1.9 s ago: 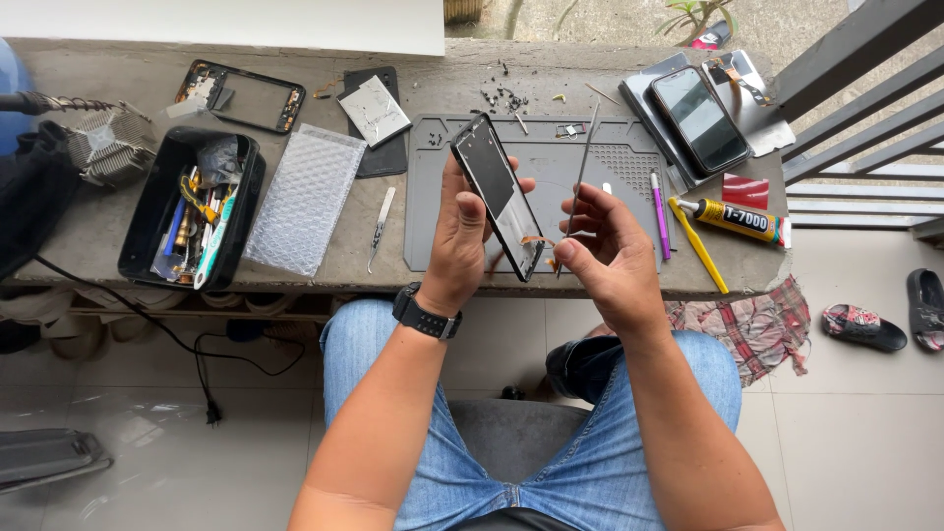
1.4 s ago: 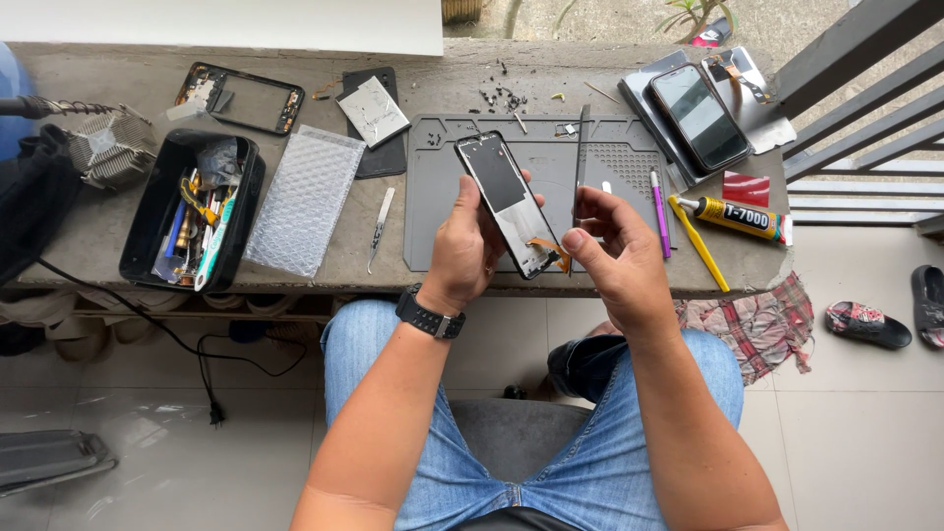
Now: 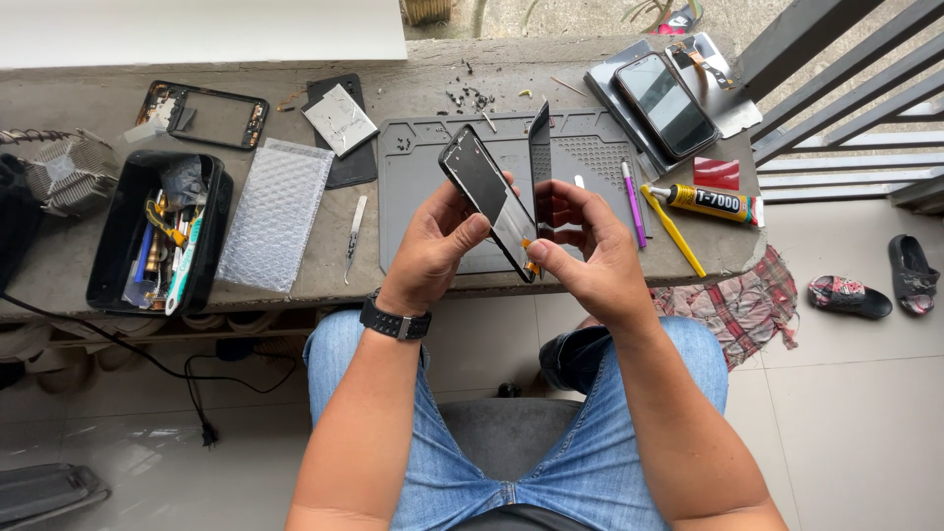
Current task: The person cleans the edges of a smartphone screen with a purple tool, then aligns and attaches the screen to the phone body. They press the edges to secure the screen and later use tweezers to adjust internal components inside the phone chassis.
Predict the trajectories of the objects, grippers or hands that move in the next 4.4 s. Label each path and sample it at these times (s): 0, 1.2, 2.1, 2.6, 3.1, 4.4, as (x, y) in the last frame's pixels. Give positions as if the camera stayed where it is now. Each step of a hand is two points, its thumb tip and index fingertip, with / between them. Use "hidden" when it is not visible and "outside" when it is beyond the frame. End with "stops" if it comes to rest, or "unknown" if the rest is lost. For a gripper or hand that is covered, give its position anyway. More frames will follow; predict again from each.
black phone screen: (541, 186) (525, 193) (510, 204) stops
left hand: (491, 215)/(495, 171) (498, 219)/(497, 165) (507, 234)/(492, 159) stops
right hand: (524, 249)/(546, 184) (510, 260)/(532, 190) (503, 269)/(518, 201) stops

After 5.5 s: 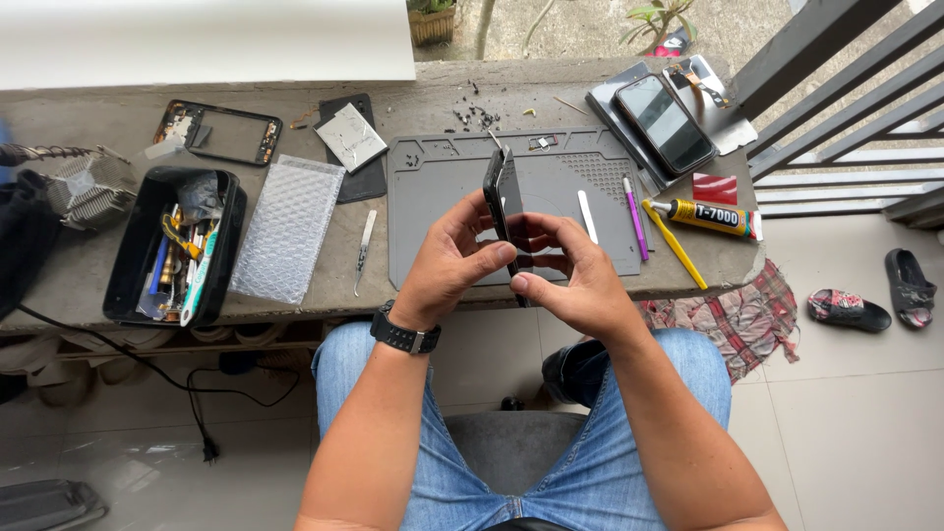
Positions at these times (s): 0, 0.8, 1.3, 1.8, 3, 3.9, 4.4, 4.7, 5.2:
black phone body: (499, 214) (506, 224) (507, 227) (444, 210) (468, 213) (472, 219) (486, 253) (514, 280) (519, 292)
black phone screen: (513, 217) (516, 224) (511, 227) (444, 209) (471, 211) (476, 217) (489, 253) (517, 282) (520, 294)
left hand: (515, 249)/(507, 186) (518, 253)/(510, 189) (517, 250)/(513, 191) (400, 196)/(459, 161) (451, 202)/(478, 177) (471, 210)/(482, 182) (484, 257)/(513, 221) (508, 293)/(544, 264) (513, 305)/(551, 281)
right hand: (505, 282)/(520, 214) (509, 288)/(523, 217) (511, 290)/(525, 218) (613, 205)/(590, 185) (525, 241)/(506, 241) (506, 254)/(494, 256) (557, 233)/(540, 210) (580, 238)/(567, 210) (568, 240)/(562, 231)

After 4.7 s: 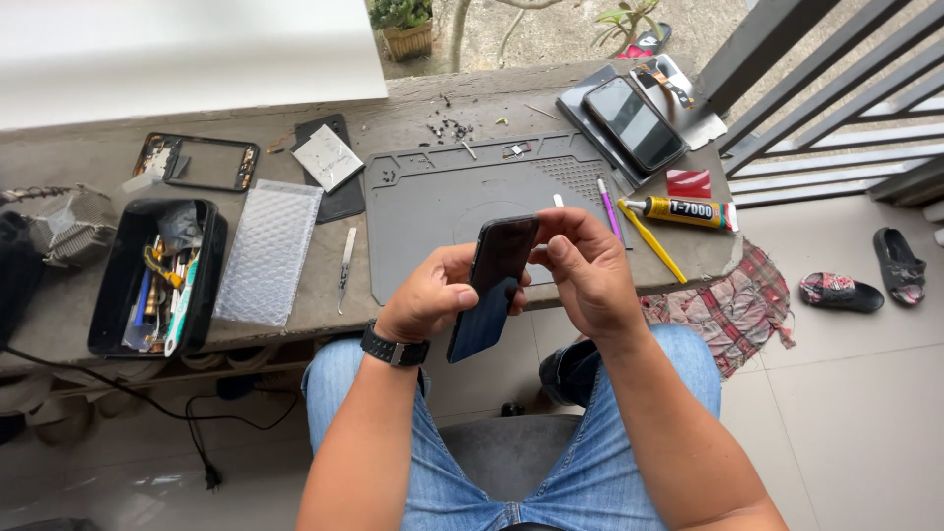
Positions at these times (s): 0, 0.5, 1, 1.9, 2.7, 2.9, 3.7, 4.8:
black phone body: (490, 286) (497, 298) (512, 271) (517, 253) (473, 255) (487, 248) (561, 200) (504, 213)
black phone screen: (493, 288) (499, 300) (514, 272) (517, 257) (473, 255) (487, 248) (562, 200) (504, 214)
left hand: (483, 300)/(519, 268) (488, 311)/(527, 284) (492, 276)/(503, 227) (498, 231)/(501, 219) (438, 213)/(438, 202) (457, 213)/(446, 187) (501, 243)/(499, 234) (460, 233)/(469, 220)
right hand: (555, 240)/(541, 213) (544, 242)/(538, 234) (567, 224)/(561, 216) (560, 226)/(556, 214) (503, 255)/(496, 243) (516, 246)/(509, 237) (590, 211)/(580, 193) (530, 238)/(524, 222)

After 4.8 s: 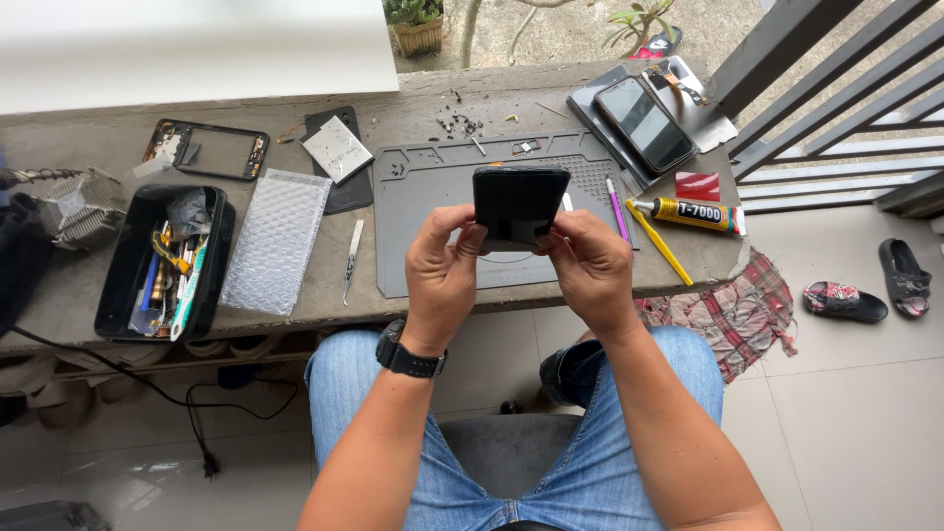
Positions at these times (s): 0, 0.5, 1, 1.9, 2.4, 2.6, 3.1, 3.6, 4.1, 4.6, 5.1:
black phone body: (519, 207) (535, 192) (535, 193) (533, 183) (526, 180) (523, 179) (514, 178) (547, 196) (538, 205) (527, 215) (532, 212)
black phone screen: (519, 208) (535, 192) (535, 193) (533, 184) (526, 180) (523, 180) (514, 178) (547, 196) (538, 205) (527, 215) (532, 212)
left hand: (475, 225)/(484, 213) (485, 228)/(489, 190) (488, 232)/(481, 189) (490, 236)/(483, 186) (487, 235)/(480, 183) (484, 234)/(477, 183) (481, 233)/(469, 182) (505, 247)/(501, 197) (496, 234)/(499, 210) (464, 219)/(488, 235) (495, 219)/(479, 198)
right hand: (543, 233)/(538, 216) (554, 227)/(552, 199) (553, 233)/(554, 199) (525, 246)/(561, 183) (537, 241)/(557, 188) (544, 242)/(557, 189) (595, 210)/(566, 208) (566, 223)/(571, 202) (560, 229)/(563, 210) stops

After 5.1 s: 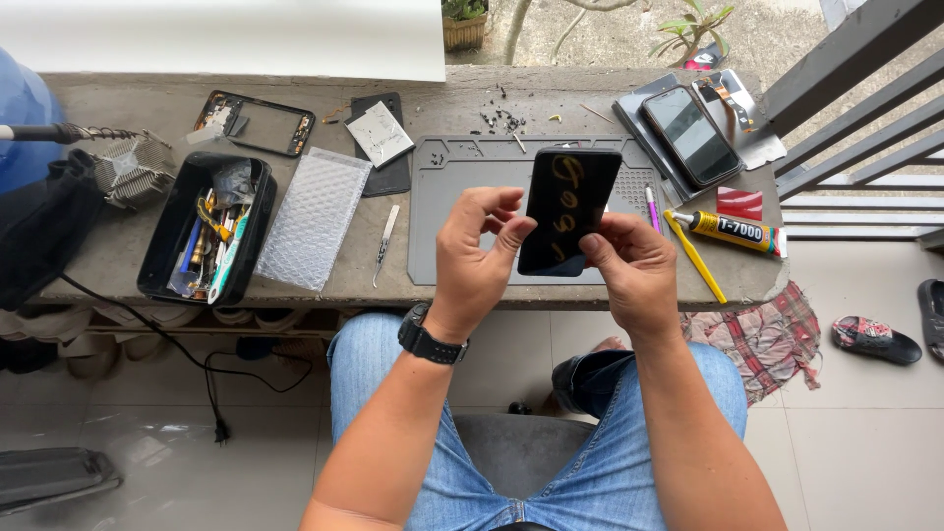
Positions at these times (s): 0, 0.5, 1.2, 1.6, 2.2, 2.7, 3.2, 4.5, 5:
black phone body: (566, 212) (560, 221) (544, 230) (533, 235) (557, 242) (567, 243) (519, 223) (377, 214) (382, 213)
black phone screen: (566, 212) (560, 223) (544, 233) (533, 235) (557, 246) (566, 250) (519, 223) (375, 217) (380, 217)
left hand: (533, 214)/(519, 193) (521, 215)/(523, 208) (517, 202)/(515, 186) (505, 182)/(507, 177) (532, 207)/(534, 198) (548, 220)/(551, 207) (464, 185)/(473, 170) (321, 184)/(335, 180) (320, 184)/(337, 177)
right hand: (588, 235)/(593, 218) (583, 243)/(587, 227) (570, 246)/(572, 234) (569, 245)/(567, 238) (608, 215)/(614, 186) (617, 220)/(615, 210) (627, 209)/(612, 199) (449, 220)/(465, 171) (435, 201)/(445, 170)

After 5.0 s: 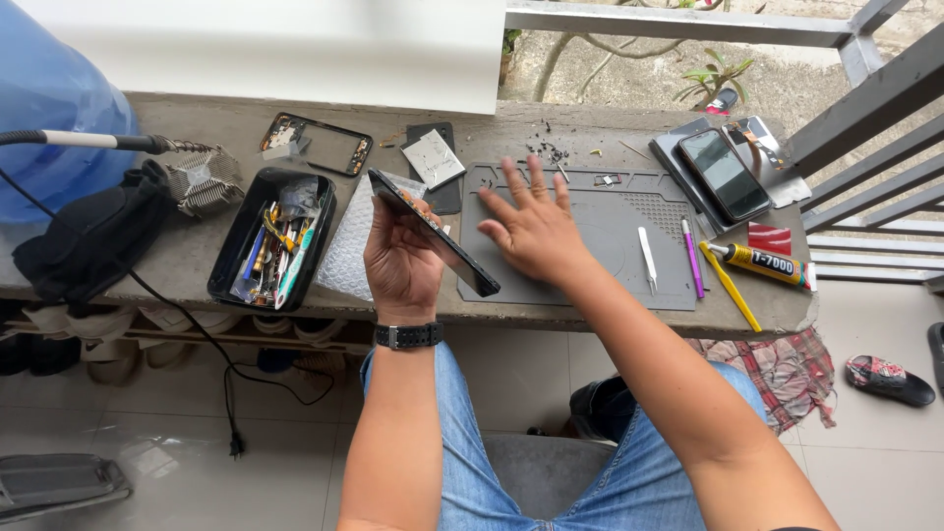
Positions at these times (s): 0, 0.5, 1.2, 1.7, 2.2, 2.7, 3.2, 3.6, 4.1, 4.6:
black phone body: (434, 230) (437, 229) (435, 227) (434, 222) (440, 221) (448, 219) (441, 219) (451, 219) (499, 226) (525, 226)
black phone screen: (431, 235) (434, 233) (433, 231) (432, 226) (437, 225) (446, 221) (439, 221) (449, 221) (498, 226) (525, 226)
left hand: (378, 201)/(395, 195) (385, 203)/(397, 194) (386, 195)/(401, 189) (384, 193)/(397, 187) (388, 189)/(399, 184) (397, 185)/(411, 179) (395, 188)/(409, 181) (404, 184)/(417, 180) (447, 190)/(454, 184) (471, 193)/(480, 182)
right hand: (478, 222)/(484, 194) (480, 265)/(472, 233) (527, 235)/(539, 197) (482, 315)/(475, 261) (528, 279)/(566, 238) (511, 301)/(516, 252) (509, 277)/(526, 223) (622, 219)/(623, 202) (589, 247)/(579, 238) (567, 254)/(558, 246)

